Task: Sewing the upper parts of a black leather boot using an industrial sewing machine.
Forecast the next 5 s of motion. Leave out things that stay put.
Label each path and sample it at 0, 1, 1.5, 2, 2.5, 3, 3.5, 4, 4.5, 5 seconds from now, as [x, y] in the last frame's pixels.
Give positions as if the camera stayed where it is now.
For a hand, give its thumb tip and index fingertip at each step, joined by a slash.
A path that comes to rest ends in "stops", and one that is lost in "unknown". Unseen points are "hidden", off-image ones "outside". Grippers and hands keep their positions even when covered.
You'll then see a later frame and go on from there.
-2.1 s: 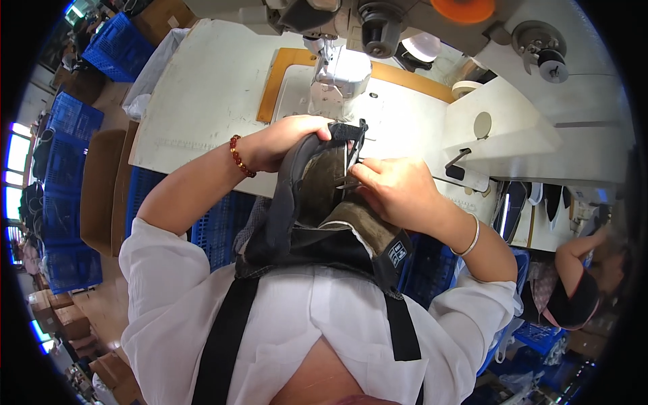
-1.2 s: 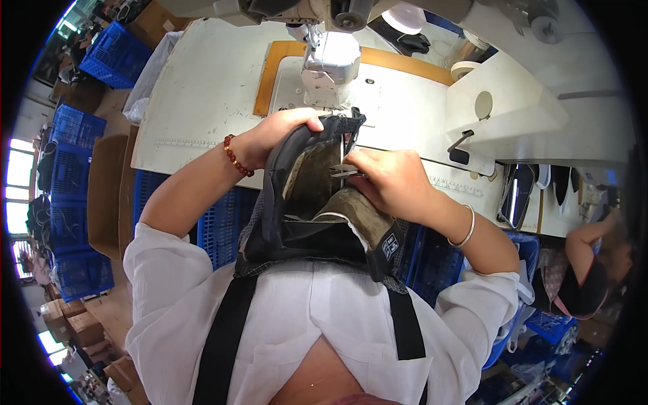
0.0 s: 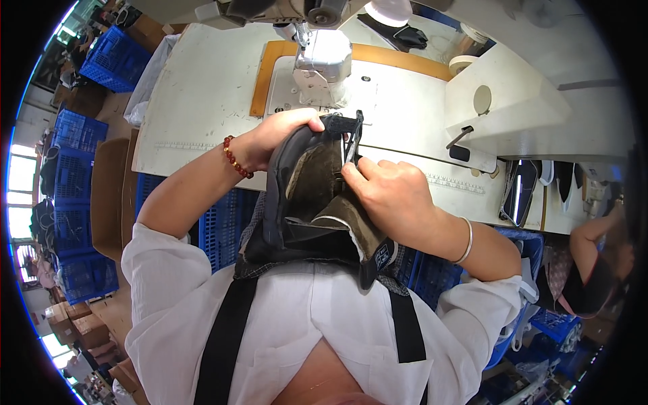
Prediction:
black leather boot upper: [319, 200] [322, 202] [320, 200] [321, 199] [316, 201] [317, 202] [387, 220] [384, 166] [349, 198] [351, 197]
metal thread snips: [341, 178] [348, 182] [346, 180] [344, 183] [342, 183] [343, 181] [367, 199] [395, 222] [396, 217] [396, 212]
left hand: [316, 122]/[325, 131] [319, 124]/[330, 132] [318, 124]/[329, 133] [317, 123]/[327, 132] [314, 130]/[343, 138] [316, 129]/[339, 137] [344, 232]/[385, 184] [318, 221]/[379, 189] [322, 262]/[339, 259] [296, 263]/[351, 207]
right hand: [364, 189]/[359, 177] [360, 190]/[362, 181] [365, 188]/[361, 178] [366, 191]/[361, 180] [354, 191]/[351, 177] [352, 192]/[349, 179] [376, 209]/[380, 179] [394, 191]/[388, 165] [370, 224]/[363, 203] [365, 222]/[351, 203]

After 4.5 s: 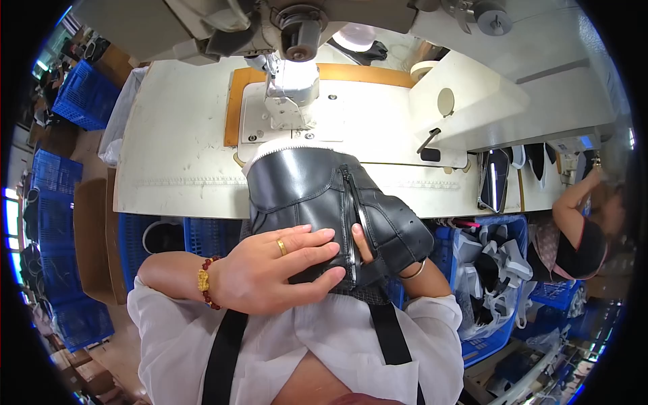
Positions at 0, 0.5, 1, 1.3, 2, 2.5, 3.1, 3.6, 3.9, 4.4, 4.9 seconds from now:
black leather boot upper: [332, 215] [334, 214] [329, 216] [310, 223] stops
metal thread snips: [379, 226] [378, 221] [378, 217] [355, 194] [350, 200] [328, 215] [339, 206] stops
left hand: [316, 279]/[332, 274] [292, 283]/[336, 223] [311, 207]/[332, 173] [295, 149]/[304, 161] [294, 161]/[312, 173] [289, 158]/[313, 172] [291, 160]/[312, 176] [292, 159]/[311, 177] [291, 161]/[310, 175] stops
right hand: [355, 236]/[346, 217] [349, 235]/[334, 219] [364, 201]/[366, 191] [348, 196]/[354, 191] [331, 206]/[346, 222] [330, 231]/[344, 214] [357, 214]/[348, 196] [356, 214]/[349, 198] [355, 211]/[352, 202] [339, 213]/[340, 204] [342, 212]/[342, 204]

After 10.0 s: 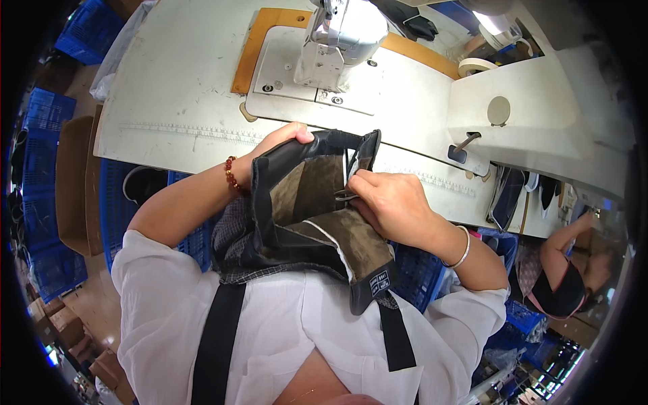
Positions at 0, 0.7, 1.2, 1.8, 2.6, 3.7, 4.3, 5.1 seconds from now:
metal thread snips: [346, 195] [347, 194] [348, 192] [368, 178] [361, 205] [341, 210] [355, 200] [351, 190]
left hand: [304, 133]/[321, 150] [309, 136]/[325, 149] [307, 133]/[323, 145] [310, 133]/[331, 149] [317, 129]/[331, 148] [307, 123]/[318, 137] [304, 117]/[313, 130] [307, 118]/[315, 130]
right hand: [357, 201]/[359, 193] [355, 202]/[356, 190] [358, 200]/[360, 189] [356, 195]/[359, 174] [351, 211]/[363, 195] [349, 199]/[344, 190] [347, 204]/[346, 181] [350, 193]/[348, 176]

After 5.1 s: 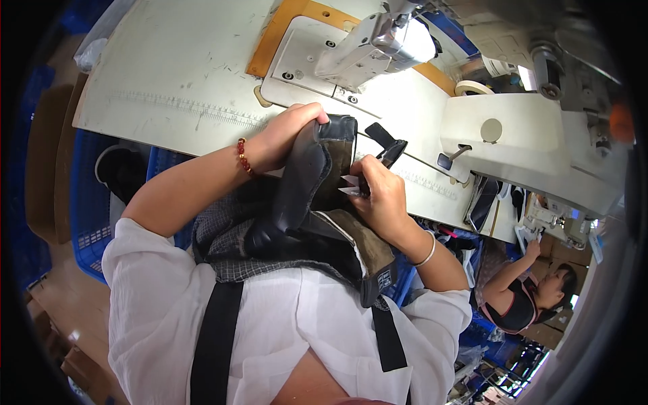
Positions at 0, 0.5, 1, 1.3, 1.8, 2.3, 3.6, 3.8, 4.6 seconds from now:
black leather boot upper: [317, 206] [315, 206] [316, 206] [320, 203] [326, 198] [322, 201] [321, 202] [320, 200] [306, 150]
metal thread snips: [354, 185] [359, 187] [336, 200] [346, 191] [366, 174] [354, 174] [361, 197] [343, 200] hidden
left hand: [321, 112]/[327, 124] [325, 114]/[330, 127] [324, 115]/[331, 127] [323, 113]/[327, 126] [314, 119]/[333, 127] [317, 114]/[331, 125] [317, 114]/[334, 126] [320, 113]/[334, 126] [329, 233]/[365, 200]
right hand: [352, 188]/[354, 172] [346, 183]/[353, 171] [346, 184]/[344, 174] [348, 175]/[347, 163] [363, 175]/[368, 161] [356, 185]/[369, 174] [354, 193]/[358, 174] [346, 189]/[345, 179] [401, 218]/[366, 214]

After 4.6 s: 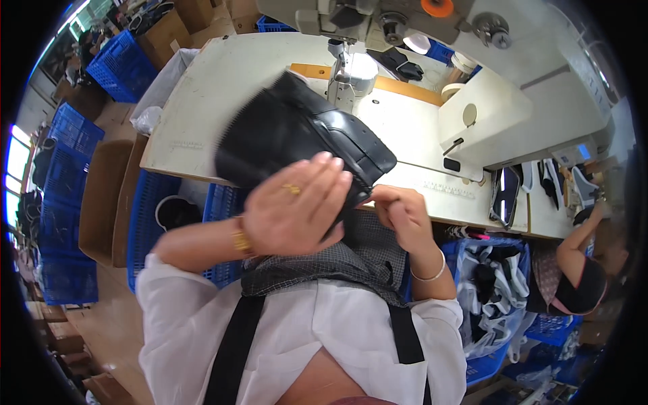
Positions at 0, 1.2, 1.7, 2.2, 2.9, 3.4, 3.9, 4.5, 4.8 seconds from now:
black leather boot upper: [302, 150] [349, 162] [341, 159] [338, 174] [344, 165] stops
metal thread snips: hidden [430, 120] [340, 173] [368, 160] [377, 150] stops
left hand: [326, 207]/[338, 169] [366, 119]/[357, 127] [356, 118]/[341, 126] [358, 135]/[353, 150] [359, 130]/[358, 145] unknown
right hand: [389, 196]/[366, 203] [407, 128]/[424, 117] [345, 176]/[354, 154] [366, 172]/[375, 141] [379, 164]/[381, 130] [380, 163]/[382, 130] [375, 159]/[378, 131] [382, 162]/[383, 130] [383, 161]/[383, 130]

